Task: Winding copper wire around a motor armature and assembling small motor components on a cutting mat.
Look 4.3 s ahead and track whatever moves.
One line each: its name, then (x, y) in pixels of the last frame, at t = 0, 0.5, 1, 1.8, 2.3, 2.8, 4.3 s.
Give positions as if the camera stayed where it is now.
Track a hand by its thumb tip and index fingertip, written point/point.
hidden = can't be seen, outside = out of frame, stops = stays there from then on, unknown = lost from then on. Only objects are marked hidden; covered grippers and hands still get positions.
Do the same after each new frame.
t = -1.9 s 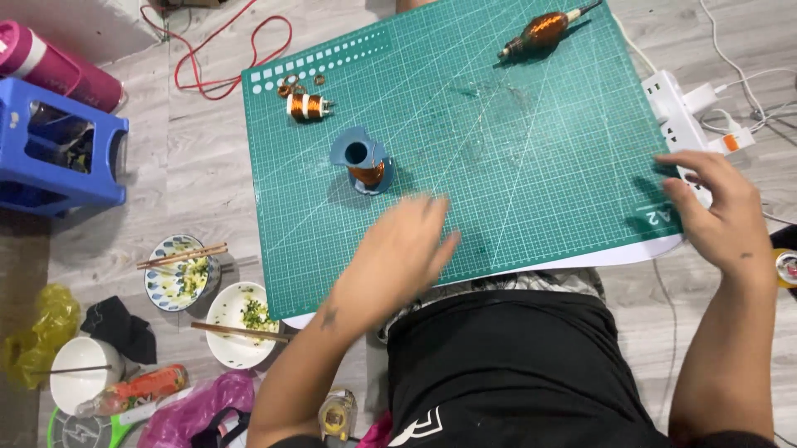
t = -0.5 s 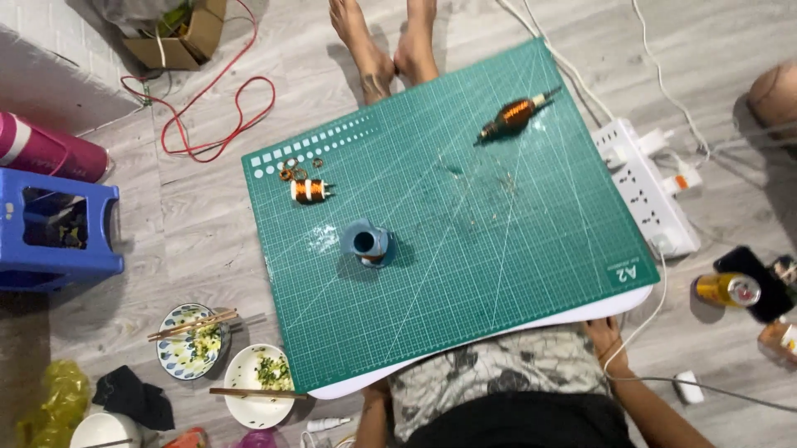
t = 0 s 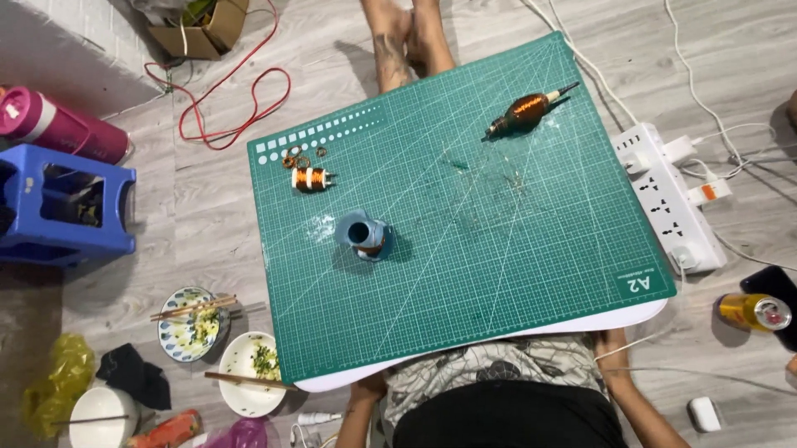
green cutting mat: (453, 212) (453, 212) (460, 217) (447, 228) (450, 229) (456, 224) (456, 224)
thin loose copper wire strand: (493, 189) (493, 189) (493, 189) (493, 189) (493, 189) (493, 189) (471, 216)
right hand: (586, 352)/(582, 326) (549, 386)/(541, 359) (709, 276)/(774, 248) (627, 272)/(643, 233) (625, 282)/(640, 244) (692, 210)/(734, 162) (503, 209)/(493, 190)

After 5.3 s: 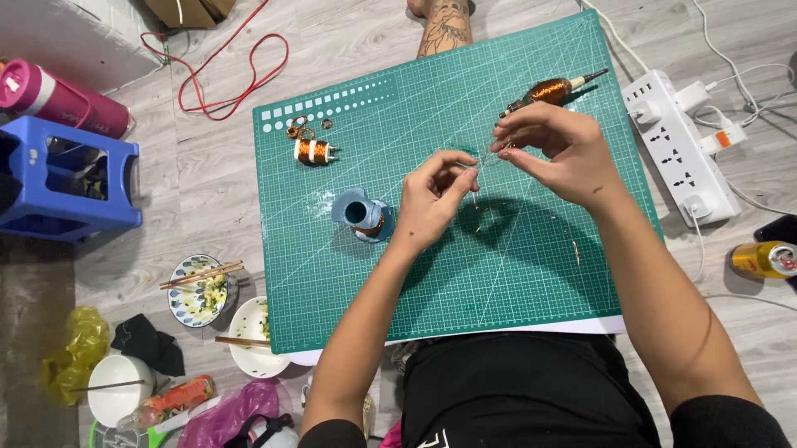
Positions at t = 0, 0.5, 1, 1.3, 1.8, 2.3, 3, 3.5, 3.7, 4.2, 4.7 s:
thin loose copper wire strand: (482, 168) (482, 163) (474, 154) (469, 158) (468, 156) (469, 155) (474, 163) (474, 159) (472, 159) (472, 164) (471, 167)
left hand: (472, 171)/(476, 161) (463, 169)/(468, 168) (458, 164)/(462, 163) (459, 163)/(462, 162) (456, 163)/(459, 164) (458, 162)/(460, 167) (459, 162)/(464, 163) (455, 160)/(458, 160) (457, 162)/(457, 160) (467, 172)/(465, 167) (462, 173)/(463, 167)
right hand: (502, 150)/(501, 123) (502, 138)/(503, 133) (493, 139)/(487, 130) (470, 174)/(477, 159) (478, 166)/(481, 161) (484, 151)/(484, 146) (478, 168)/(472, 136) (483, 157)/(480, 128) (481, 157)/(479, 134) (483, 155)/(481, 134) (483, 165)/(471, 152)

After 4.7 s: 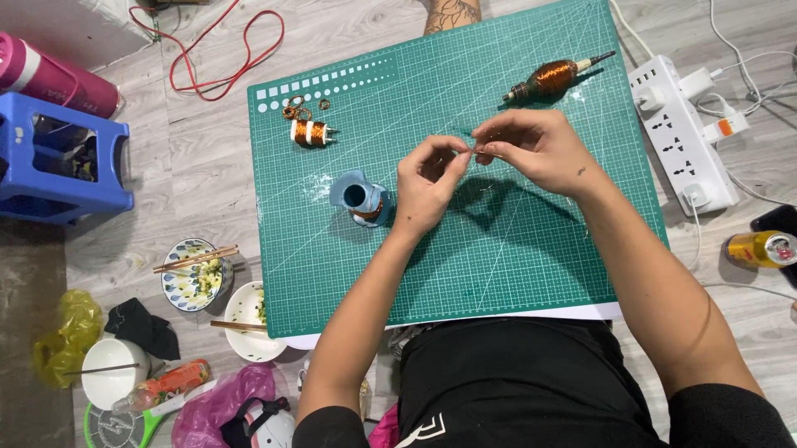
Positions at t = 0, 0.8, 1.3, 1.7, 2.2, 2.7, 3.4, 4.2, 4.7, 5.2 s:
thin loose copper wire strand: (476, 151) (486, 165) (485, 152) (490, 153) (486, 149) (479, 150) (483, 157) (475, 158) (474, 159) (477, 146)
left hand: (467, 156)/(468, 151) (463, 166)/(482, 167) (467, 160)/(470, 120) (471, 170)/(445, 100) (469, 167)/(421, 97) (460, 154)/(433, 108) (482, 157)/(476, 135) (467, 152)/(434, 97) (472, 153)/(435, 98) (471, 154)/(440, 103)
right hand: (489, 148)/(476, 134) (507, 146)/(495, 165) (503, 131)/(495, 121) (493, 147)/(482, 122) (503, 132)/(486, 113) (503, 126)/(477, 112) (512, 140)/(474, 134) (483, 158)/(472, 154) (479, 167)/(474, 155) (485, 140)/(485, 138)

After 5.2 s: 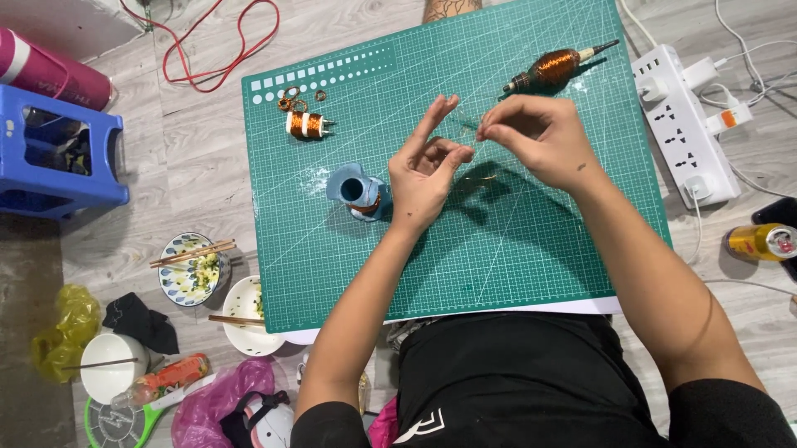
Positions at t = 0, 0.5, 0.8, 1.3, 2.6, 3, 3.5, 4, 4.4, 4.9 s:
left hand: (470, 147)/(439, 94) (470, 153)/(434, 88) (476, 158)/(436, 89) (473, 151)/(457, 109) (459, 144)/(462, 128) (451, 139)/(452, 124) (458, 137)/(448, 106) (469, 142)/(448, 105) (477, 152)/(450, 107) (469, 150)/(459, 122)
right hand: (485, 133)/(486, 131) (510, 113)/(503, 108) (508, 110)/(504, 106) (494, 122)/(493, 113) (487, 130)/(484, 118) (499, 130)/(493, 120) (493, 134)/(486, 128) (490, 146)/(487, 136) (482, 144)/(491, 134) (481, 142)/(494, 131)

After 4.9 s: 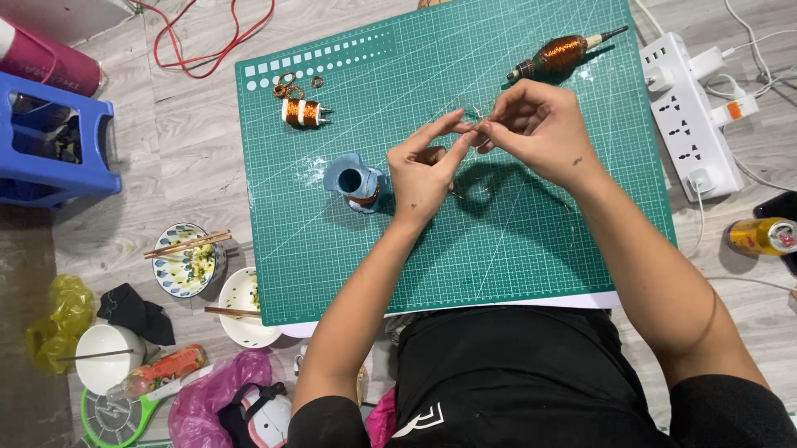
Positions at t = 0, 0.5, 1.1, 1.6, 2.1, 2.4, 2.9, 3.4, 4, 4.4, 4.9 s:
thin loose copper wire strand: (476, 127) (476, 125) (471, 130) (478, 133) (486, 132) (490, 132) (485, 128) (501, 123) (504, 119) (494, 121) (499, 125)
left hand: (470, 140)/(460, 110) (471, 141)/(461, 114) (462, 133)/(456, 110) (467, 135)/(460, 112) (469, 137)/(458, 110) (470, 136)/(455, 103) (458, 133)/(452, 111) (458, 129)/(453, 113) (465, 137)/(465, 122) (462, 131)/(462, 117) (456, 131)/(458, 118)
right hand: (483, 132)/(496, 121) (483, 128)/(495, 127) (485, 123)/(480, 136) (476, 141)/(479, 124) (511, 105)/(501, 75) (526, 82)/(508, 74) (558, 55)/(544, 46) (596, 47)/(584, 26) (594, 47)/(560, 46) (533, 84)/(535, 77) (580, 73)/(571, 62)

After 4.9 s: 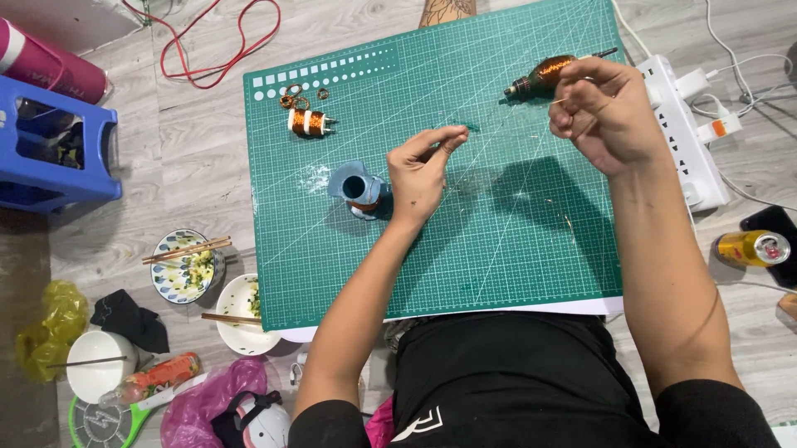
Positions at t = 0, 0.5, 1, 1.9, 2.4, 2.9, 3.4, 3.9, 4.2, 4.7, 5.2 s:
blue spool of copper wire: (357, 190) (357, 190) (357, 190) (349, 189) (337, 191) (324, 189) (337, 192) stops
thin loose copper wire strand: (501, 134) (507, 156) (507, 162) (519, 181) (522, 184) (523, 195) (508, 193) (503, 193) (464, 199) (501, 198) (519, 183)
left hand: (459, 140)/(461, 128) (483, 156)/(471, 115) (422, 170)/(435, 107) (394, 197)/(402, 194) (386, 190)/(388, 197) (370, 189)/(372, 195) (408, 190)/(413, 192) (442, 199)/(444, 184) (459, 208)/(460, 199) (451, 203)/(455, 199) (452, 197)/(453, 195)
right hand: (577, 87)/(569, 77) (594, 67)/(573, 79) (621, 68)/(610, 48) unknown

